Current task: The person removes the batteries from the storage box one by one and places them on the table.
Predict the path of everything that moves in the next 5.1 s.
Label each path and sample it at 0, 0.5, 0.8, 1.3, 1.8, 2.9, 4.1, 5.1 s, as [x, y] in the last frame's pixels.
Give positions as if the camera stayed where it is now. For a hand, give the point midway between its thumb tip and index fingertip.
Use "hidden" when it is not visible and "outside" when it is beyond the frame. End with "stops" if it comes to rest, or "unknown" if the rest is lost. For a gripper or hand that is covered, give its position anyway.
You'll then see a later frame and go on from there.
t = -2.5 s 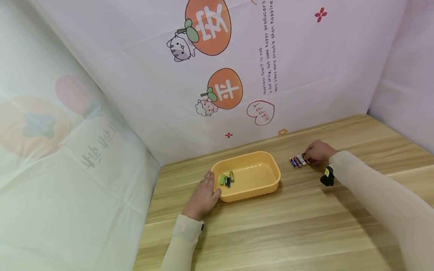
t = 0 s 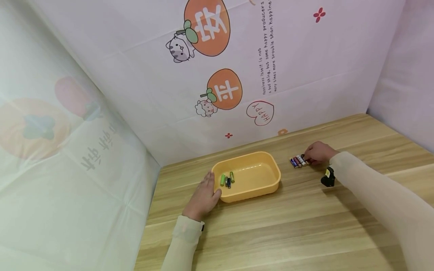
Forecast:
right hand: [309, 157] [309, 157] [310, 156] [309, 154] [300, 151] [280, 152] [267, 157] [258, 163]

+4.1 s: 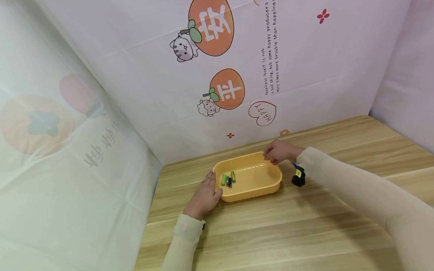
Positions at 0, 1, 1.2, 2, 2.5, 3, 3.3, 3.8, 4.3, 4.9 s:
right hand: [269, 157] [260, 163] [257, 165] [250, 167] [245, 169] [241, 171] [240, 174] [242, 175] [239, 177] [242, 177]

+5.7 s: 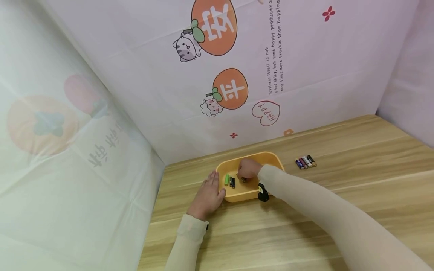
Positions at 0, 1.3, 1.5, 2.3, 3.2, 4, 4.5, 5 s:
green and gold battery: [241, 178] [246, 175] [247, 174] [255, 166] [268, 157] [282, 157] [289, 157] [298, 155]
right hand: [245, 177] [247, 173] [249, 173] [257, 165] [271, 155] [283, 154] [291, 154] [300, 152]

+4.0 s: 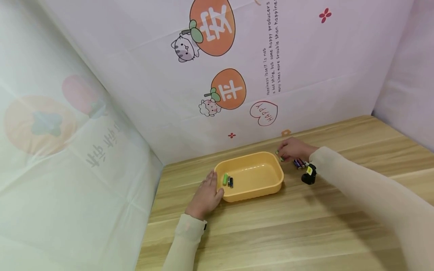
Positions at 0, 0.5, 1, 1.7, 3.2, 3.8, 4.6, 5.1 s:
green and gold battery: [280, 157] [287, 157] [295, 155] [301, 155] [308, 158] stops
right hand: [281, 154] [288, 154] [298, 152] [305, 151] [313, 155] stops

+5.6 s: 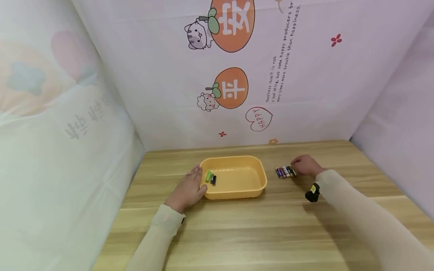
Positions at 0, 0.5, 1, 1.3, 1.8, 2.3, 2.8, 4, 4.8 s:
right hand: [295, 165] [274, 162] [256, 160] [248, 160] [238, 163] [232, 169] [227, 172] [218, 177] [221, 180]

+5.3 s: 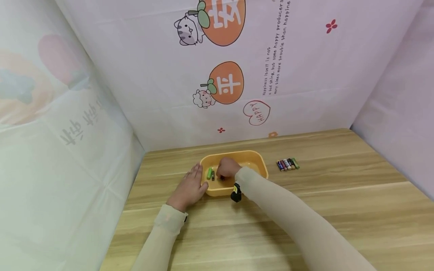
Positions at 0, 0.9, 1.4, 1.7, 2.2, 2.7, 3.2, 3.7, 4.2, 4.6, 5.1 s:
dark blue-black battery: [222, 175] [224, 172] [224, 170] [227, 168] [231, 165] [239, 163] [244, 161] [250, 160] [254, 157] [260, 157] [267, 158]
right hand: [224, 176] [226, 170] [227, 168] [228, 166] [234, 163] [240, 160] [245, 159] [252, 159] [256, 155] [262, 155] [269, 156]

